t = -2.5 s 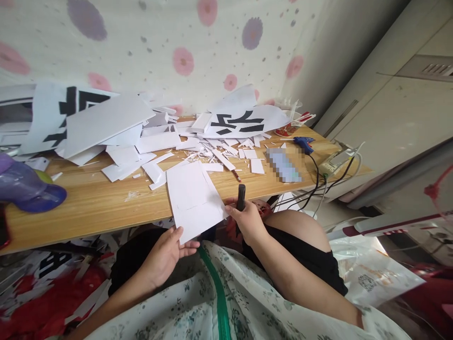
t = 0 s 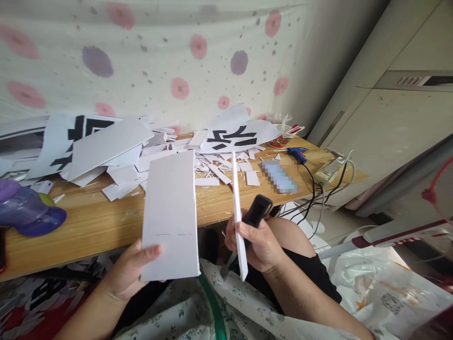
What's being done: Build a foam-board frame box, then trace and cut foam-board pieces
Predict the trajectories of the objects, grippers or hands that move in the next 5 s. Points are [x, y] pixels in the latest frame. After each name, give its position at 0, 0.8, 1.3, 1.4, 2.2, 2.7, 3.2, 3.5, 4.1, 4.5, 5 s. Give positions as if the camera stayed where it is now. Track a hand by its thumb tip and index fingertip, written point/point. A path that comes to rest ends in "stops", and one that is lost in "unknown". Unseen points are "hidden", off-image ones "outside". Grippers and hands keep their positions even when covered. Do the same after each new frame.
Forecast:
white foam-board panel with traced lines: [171, 217] [169, 223] [181, 191] [183, 187] [163, 194] [184, 194] [184, 204] [185, 202] stops
black utility knife: [249, 227] [229, 185] [245, 193] [246, 192] [262, 188] [261, 199] [223, 208] [216, 219] [224, 215] [225, 201] [210, 200]
long narrow foam-board strip: [239, 215] hidden hidden hidden [219, 174] stops
left hand: [165, 249]/[174, 237] [148, 246]/[152, 236] [117, 197]/[96, 183] [98, 208]/[91, 213] [140, 173]/[145, 172] [184, 181]/[178, 185] [187, 186]/[183, 190] stops
right hand: [235, 229]/[234, 231] [208, 186]/[217, 189] [230, 178]/[236, 182] [235, 177]/[239, 182] [257, 170]/[243, 183] [250, 197]/[245, 185] [211, 208]/[212, 197] [205, 224]/[197, 210] [208, 216]/[204, 208] [221, 205]/[221, 195] [219, 215]/[204, 186]

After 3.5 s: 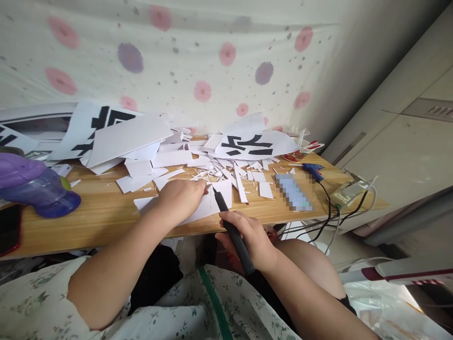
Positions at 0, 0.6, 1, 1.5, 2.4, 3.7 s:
black utility knife: [233, 230] [241, 226] [246, 212] [225, 208] [223, 209] [217, 219]
right hand: [220, 234]/[214, 217] [224, 225]/[222, 217] [242, 217]/[242, 206] [232, 224]/[221, 192] [230, 225]/[219, 192] [229, 250]/[217, 215]

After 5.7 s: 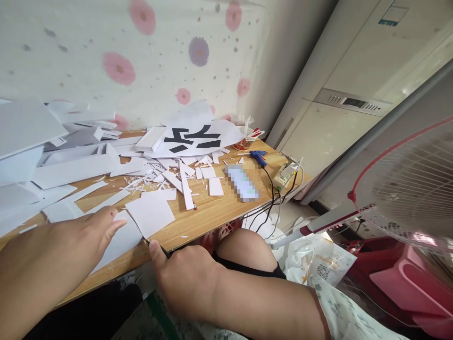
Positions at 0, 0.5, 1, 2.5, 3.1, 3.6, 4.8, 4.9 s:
black utility knife: [161, 250] [156, 244] [166, 244] [153, 257] [157, 264] stops
right hand: [167, 289]/[152, 241] [170, 278]/[159, 233] [174, 272]/[163, 223] [158, 280]/[150, 229] [164, 287]/[152, 242] [159, 286]/[150, 238] stops

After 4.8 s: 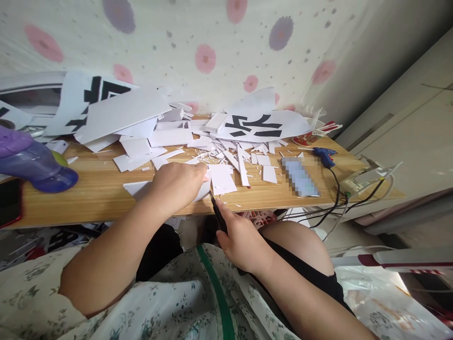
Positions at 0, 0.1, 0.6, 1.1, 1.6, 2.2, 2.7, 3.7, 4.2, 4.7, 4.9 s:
white foam-board panel with traced lines: [194, 193] [193, 192] [183, 191] [183, 182] [179, 184] [181, 188] [181, 188] [182, 185] stops
black utility knife: [219, 215] [220, 214] [229, 202] [219, 160] [223, 158] [212, 185] [210, 182] [206, 176] [205, 179] [205, 188] [205, 193]
left hand: [203, 176]/[195, 176] [203, 176]/[195, 177] [197, 169]/[190, 172] [158, 168]/[160, 160] [177, 162]/[187, 151] [177, 166]/[189, 153] [179, 165]/[189, 153] [188, 157]/[177, 160] [187, 157]/[177, 161] [182, 155]/[174, 158] [183, 156]/[174, 158]
right hand: [221, 233]/[217, 199] [220, 231]/[217, 197] [227, 218]/[227, 186] [206, 179]/[225, 147] [215, 175]/[232, 143] [214, 202]/[210, 161] [220, 207]/[208, 162] [208, 198]/[206, 169] [204, 199]/[207, 171] [205, 211]/[204, 187] [206, 216]/[205, 191]

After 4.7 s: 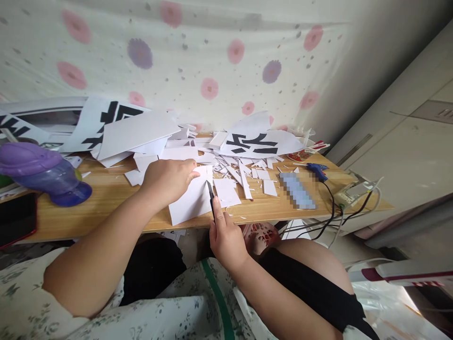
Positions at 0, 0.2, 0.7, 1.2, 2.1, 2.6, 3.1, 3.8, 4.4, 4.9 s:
white foam-board panel with traced lines: [191, 197] [192, 198] [191, 197] [192, 198] [190, 196] [188, 197] [190, 198] [200, 223] [198, 233] [198, 233]
black utility knife: [212, 202] [212, 206] [212, 215] [212, 219] [211, 222] [211, 221] [210, 221] [226, 213] [209, 208] [209, 206]
left hand: [195, 173]/[186, 174] [195, 173]/[186, 175] [195, 173]/[186, 174] [195, 174]/[186, 174] [193, 169]/[185, 170] [187, 170]/[183, 174] [189, 176]/[182, 177] [194, 186]/[190, 193] [195, 194]/[191, 200] [195, 194]/[192, 201]
right hand: [213, 224]/[211, 201] [213, 229]/[212, 205] [216, 239]/[213, 213] [220, 250]/[214, 220] [224, 256]/[214, 222] [225, 251]/[214, 219] [226, 253]/[213, 220] [226, 226]/[225, 200] [215, 221]/[211, 199] [215, 220]/[211, 199]

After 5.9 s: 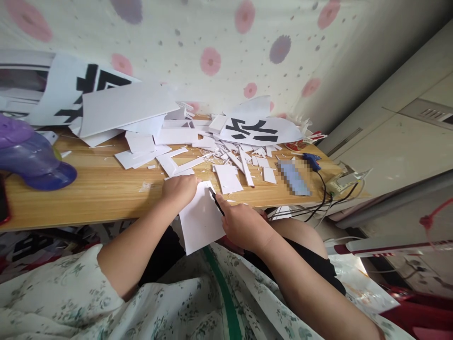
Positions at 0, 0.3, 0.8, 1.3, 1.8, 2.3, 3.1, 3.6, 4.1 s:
white foam-board panel with traced lines: [201, 219] [201, 218] [201, 216] [201, 215] [201, 214] [199, 222] [216, 231] [208, 208] [199, 185]
black utility knife: [217, 203] [220, 210] [223, 219] [225, 227] [232, 246] [262, 224] [250, 176] [259, 172] [235, 183]
right hand: [227, 219]/[218, 193] [231, 229]/[223, 201] [236, 243]/[226, 211] [245, 262]/[230, 224] [257, 295]/[233, 247] [253, 247]/[250, 230] [235, 194]/[232, 192] [243, 183]/[240, 174] [235, 197]/[234, 163]

